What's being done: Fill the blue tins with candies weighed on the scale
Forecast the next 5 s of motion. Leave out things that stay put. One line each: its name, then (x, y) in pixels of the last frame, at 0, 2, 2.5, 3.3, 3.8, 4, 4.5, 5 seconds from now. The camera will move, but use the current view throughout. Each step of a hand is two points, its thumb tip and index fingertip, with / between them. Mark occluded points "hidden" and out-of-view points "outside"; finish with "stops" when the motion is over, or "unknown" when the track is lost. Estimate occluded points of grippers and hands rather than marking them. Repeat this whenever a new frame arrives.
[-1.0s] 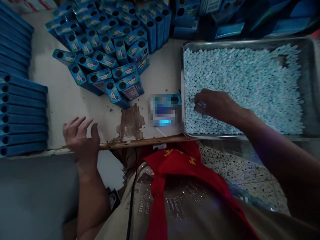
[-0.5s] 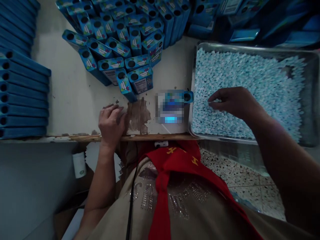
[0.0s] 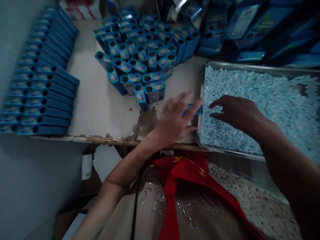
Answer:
handful of pale blue candies: hidden hidden (228, 114) (210, 100) hidden hidden hidden hidden
left hand: (194, 121)/(195, 110) (103, 107)/(87, 103) (114, 115)/(108, 109) (137, 123)/(140, 121) (132, 124)/(136, 121) (134, 124)/(137, 123) (143, 126)/(147, 126) (140, 126)/(144, 124)
right hand: (212, 112)/(208, 109) (213, 123)/(211, 110) (221, 116)/(217, 115) (203, 104)/(195, 107) (205, 98)/(205, 95) (225, 103)/(228, 100) (210, 108)/(209, 106) (202, 106)/(198, 108)

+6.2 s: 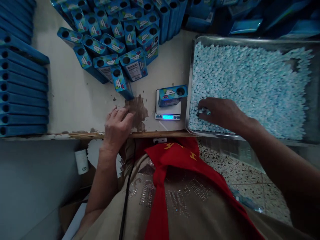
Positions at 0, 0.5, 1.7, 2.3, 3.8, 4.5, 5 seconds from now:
left hand: (130, 116)/(135, 114) (134, 118)/(139, 116) (128, 117)/(133, 117) (129, 116)/(133, 116) (124, 119)/(129, 118) (130, 119)/(135, 118) (134, 119)/(140, 118)
right hand: (203, 112)/(199, 110) (204, 95)/(204, 91) (184, 87)/(179, 89) (195, 109)/(192, 99) (180, 95)/(173, 93) (210, 102)/(210, 99) (196, 110)/(193, 104)

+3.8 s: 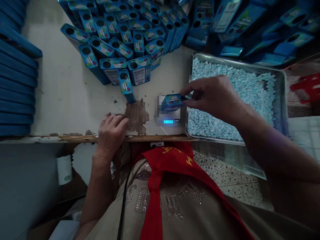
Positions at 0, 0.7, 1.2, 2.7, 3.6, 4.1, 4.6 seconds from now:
blue candy tin: (173, 102) (173, 102) (173, 102) (173, 102) (173, 102) (177, 101) (157, 111)
left hand: (124, 122)/(129, 122) (130, 122)/(135, 122) (135, 123)/(141, 122) (130, 122)/(135, 122) (168, 107)/(173, 97) (172, 109)/(175, 90) (153, 115)/(163, 104)
right hand: (184, 102)/(178, 99) (206, 109)/(206, 108) (193, 116)/(190, 110) (193, 97)/(185, 97) (197, 93)/(196, 95) (199, 84)/(198, 84) (184, 92)/(180, 91)

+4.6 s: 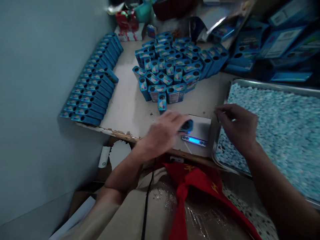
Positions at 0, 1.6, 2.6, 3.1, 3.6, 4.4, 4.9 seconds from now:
blue candy tin: (184, 125) (112, 69) stops
blue candy tin: (162, 103) (162, 103) (162, 103) (162, 103) (162, 103) (162, 103) (204, 121)
handful of pale blue candies: hidden hidden (250, 133) (248, 119) (221, 121) hidden hidden
left hand: (180, 128)/(191, 120) (126, 93)/(120, 94) (159, 116)/(159, 119) (161, 121)/(162, 121) (160, 121)/(162, 120) (179, 117)/(177, 113) (202, 120)/(203, 119)
right hand: (216, 112)/(212, 111) (234, 131)/(234, 127) (243, 138)/(238, 133) (235, 126)/(230, 120) (213, 124)/(212, 123) (242, 130)/(243, 128) (238, 116)/(242, 114)

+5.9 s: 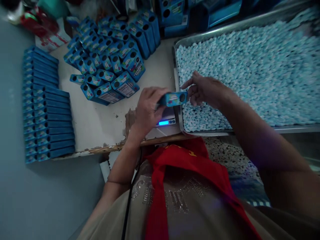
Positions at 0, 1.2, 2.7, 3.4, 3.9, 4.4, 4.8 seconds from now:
blue candy tin: (174, 99) (160, 104) (163, 107) (42, 75) hidden hidden hidden
blue candy tin: (126, 85) (126, 85) (126, 85) (128, 95) (150, 100) (157, 105) (157, 105)
left hand: (173, 101)/(169, 94) (160, 112)/(148, 99) (166, 110)/(174, 102) (47, 79)/(37, 69) (59, 86)/(56, 84) unknown
right hand: (184, 68)/(183, 89) (178, 83)/(184, 89) (181, 84)/(178, 80) (126, 100)/(136, 103) (154, 104)/(160, 105) (190, 105)/(192, 101) (194, 106)/(191, 102)

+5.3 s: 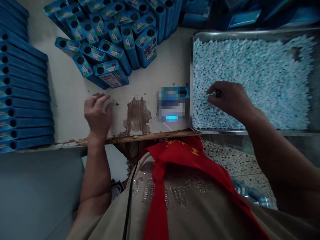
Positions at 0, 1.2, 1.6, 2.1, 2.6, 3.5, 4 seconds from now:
handful of pale blue candies: (216, 93) (191, 82) (191, 88) hidden hidden hidden hidden
left hand: (112, 104)/(109, 99) (131, 102)/(131, 98) (130, 102)/(131, 98) (153, 87)/(150, 88) (168, 88)/(165, 90) (150, 93)/(146, 95) (162, 95)/(155, 86)
right hand: (208, 99)/(205, 98) (181, 89)/(179, 90) (182, 96)/(176, 93) (182, 88)/(181, 81) (177, 91)/(181, 91) (189, 84)/(193, 80) (179, 89)/(185, 90)

